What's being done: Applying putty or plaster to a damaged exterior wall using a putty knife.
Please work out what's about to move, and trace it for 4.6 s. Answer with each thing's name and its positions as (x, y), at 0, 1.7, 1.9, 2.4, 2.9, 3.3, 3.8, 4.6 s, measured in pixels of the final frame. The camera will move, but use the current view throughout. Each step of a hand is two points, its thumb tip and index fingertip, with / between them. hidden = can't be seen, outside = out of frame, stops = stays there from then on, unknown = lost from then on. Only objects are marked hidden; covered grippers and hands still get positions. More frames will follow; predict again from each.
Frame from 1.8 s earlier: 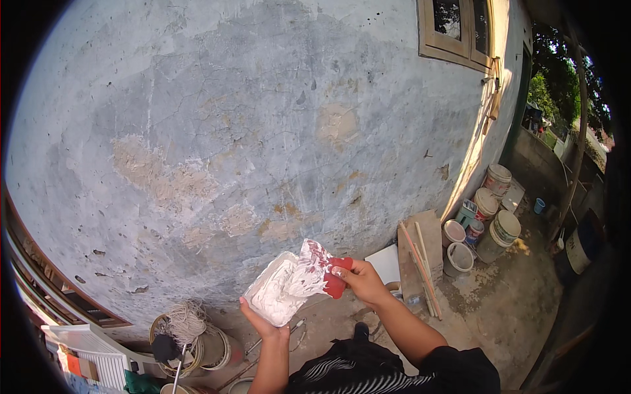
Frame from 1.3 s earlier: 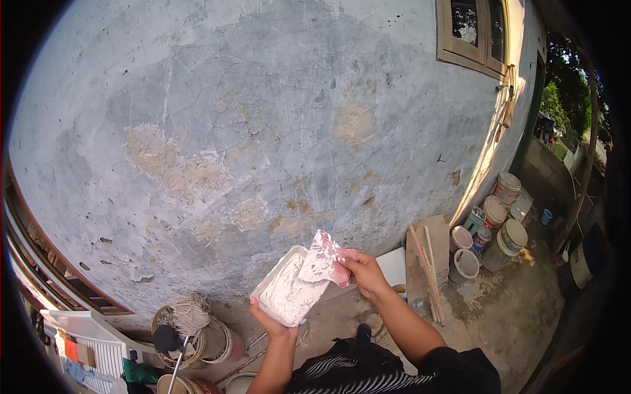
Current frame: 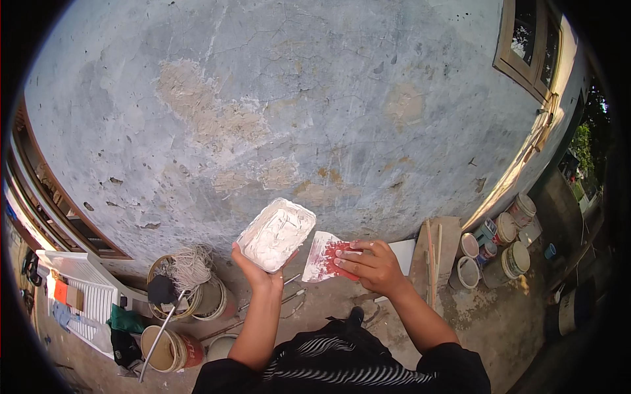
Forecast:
red putty knife: (329, 258) (357, 129) (355, 95) (317, 79) (309, 78) (304, 72) (304, 61) (311, 62)
white rectangular tub of putty: (276, 234) (306, 231) (307, 228) (262, 227) (225, 225) (230, 222) (238, 215) (232, 224)
left hand: (236, 242)/(261, 227) (266, 239)/(285, 223) (265, 240)/(284, 222) unknown
right hand: (353, 268)/(340, 262) (368, 125)/(364, 119) (367, 100)/(371, 91) (336, 84)/(338, 79) (327, 82)/(328, 78) (324, 73)/(324, 66) (327, 62)/(329, 56) (324, 72)/(322, 66)

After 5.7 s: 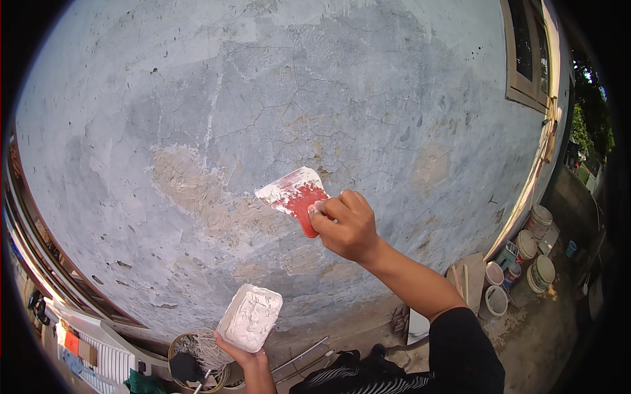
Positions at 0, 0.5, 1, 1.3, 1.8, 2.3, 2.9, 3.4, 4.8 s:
red putty knife: (300, 198) (304, 196) (307, 202) (303, 203) (304, 199) (307, 190) (323, 144) (329, 143) (343, 149)
right hand: (324, 212)/(319, 214) (321, 214)/(323, 220) (324, 220)/(323, 224) (321, 216)/(321, 219) (324, 210)/(321, 212) (328, 206)/(324, 207) (344, 148)/(343, 143) (347, 151)/(345, 146) (359, 155)/(360, 149)

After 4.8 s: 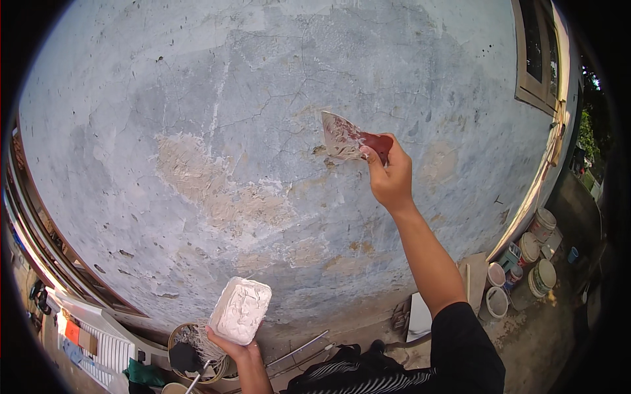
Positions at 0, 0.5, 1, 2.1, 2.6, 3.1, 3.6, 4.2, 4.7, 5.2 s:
red putty knife: (351, 140) (359, 151) (360, 157) (328, 206) (325, 203) (319, 202) (323, 197) (340, 147) (354, 142) (357, 144)
right hand: (367, 147)/(368, 141) (375, 160)/(377, 156) (375, 165)/(377, 160) (346, 217)/(342, 215) (343, 212)/(340, 209) (340, 207)/(337, 206) (342, 205)/(339, 203) (358, 152)/(359, 145) (361, 149)/(361, 142) (363, 151)/(364, 145)

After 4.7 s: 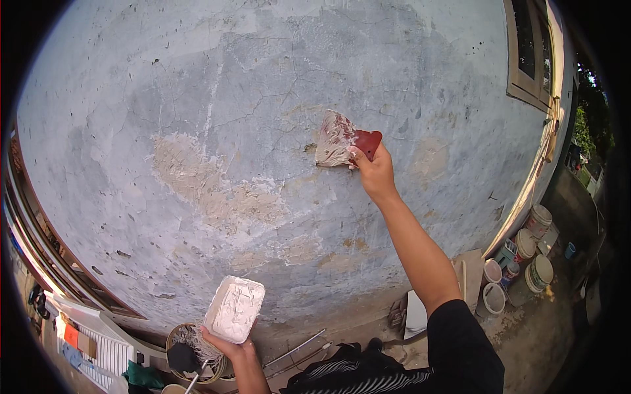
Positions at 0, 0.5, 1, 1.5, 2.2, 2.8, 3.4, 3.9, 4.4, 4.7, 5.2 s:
red putty knife: (343, 141) (346, 142) (348, 152) (314, 190) (308, 192) (305, 195) (303, 193) (304, 193) (301, 189) (301, 199) (305, 201)
right hand: (350, 147)/(350, 140) (352, 149)/(353, 143) (352, 156)/(353, 151) (332, 198)/(332, 193) (324, 204)/(324, 202) (327, 200)/(325, 199) (323, 201)/(320, 201) (325, 201)/(322, 202) (322, 200)/(319, 199) (324, 204)/(322, 203) (325, 203)/(325, 202)

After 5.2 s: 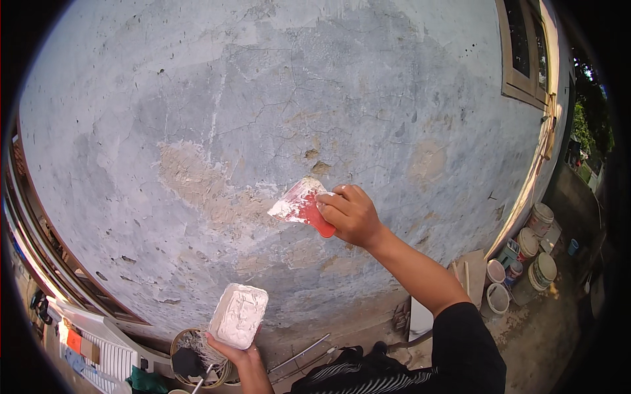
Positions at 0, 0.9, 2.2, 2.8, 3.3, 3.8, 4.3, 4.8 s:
red putty knife: (307, 205) (312, 204) (334, 136) (331, 138) (325, 142) (335, 136) (303, 171) (292, 199)
right hand: (327, 207)/(326, 205) (330, 210)/(330, 207) (345, 145)/(348, 138) (340, 148)/(345, 148) (332, 153)/(335, 146) (340, 146)/(341, 141) (318, 175)/(322, 174) (308, 209)/(312, 210)

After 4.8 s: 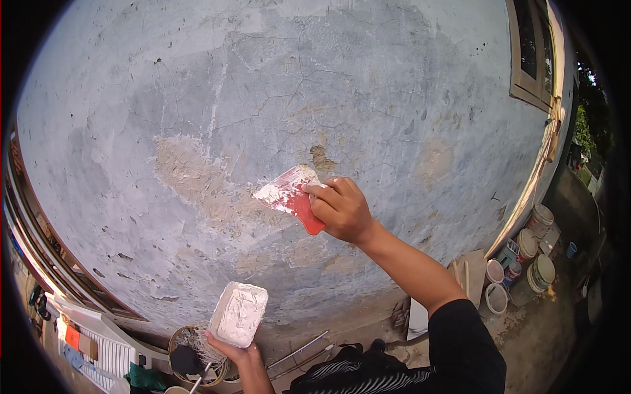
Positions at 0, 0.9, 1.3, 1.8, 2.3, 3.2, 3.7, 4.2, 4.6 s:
red putty knife: (296, 196) (338, 144) (350, 140) (346, 144) (348, 145) (336, 134) (337, 130) (327, 136) (331, 134)
right hand: (312, 207)/(317, 208) (340, 158)/(345, 158) (352, 148)/(350, 146) (348, 152)/(347, 149) (349, 157)/(351, 153) (336, 150)/(338, 145) (339, 146)/(344, 145) (336, 148)/(339, 151) (336, 149)/(340, 145)

